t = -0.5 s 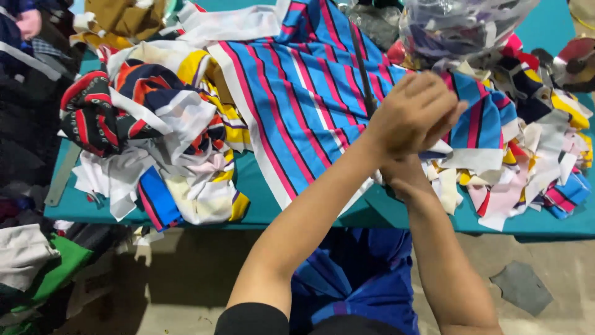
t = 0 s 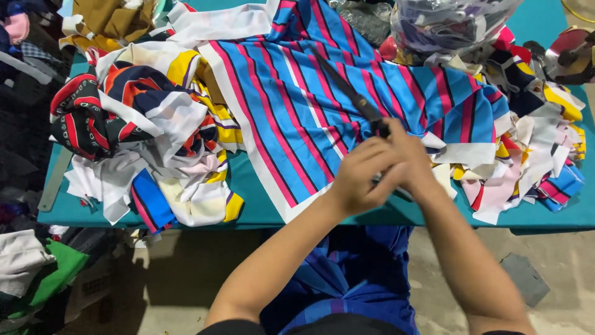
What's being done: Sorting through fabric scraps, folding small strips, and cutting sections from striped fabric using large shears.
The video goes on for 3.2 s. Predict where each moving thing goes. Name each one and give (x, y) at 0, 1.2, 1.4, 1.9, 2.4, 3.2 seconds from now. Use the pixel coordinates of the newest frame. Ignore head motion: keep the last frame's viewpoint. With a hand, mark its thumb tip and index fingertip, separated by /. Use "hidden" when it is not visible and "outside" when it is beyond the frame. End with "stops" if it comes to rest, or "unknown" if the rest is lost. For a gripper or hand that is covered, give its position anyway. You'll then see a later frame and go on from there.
large black shears: (361, 102) (401, 77) (392, 76) (390, 79) (390, 95) (383, 76)
blue and pink striped fabric: (321, 98) (326, 102) (330, 101) (336, 105) (332, 103) (328, 96)
left hand: (407, 165)/(409, 162) (358, 207)/(362, 179) (302, 97)/(302, 98) (303, 69)/(296, 52) (301, 79)/(296, 61) (345, 142)/(334, 111)
right hand: (375, 172)/(386, 119) (390, 115)/(412, 96) (384, 120)/(406, 96) (387, 120)/(407, 94) (393, 143)/(411, 124) (381, 119)/(402, 95)

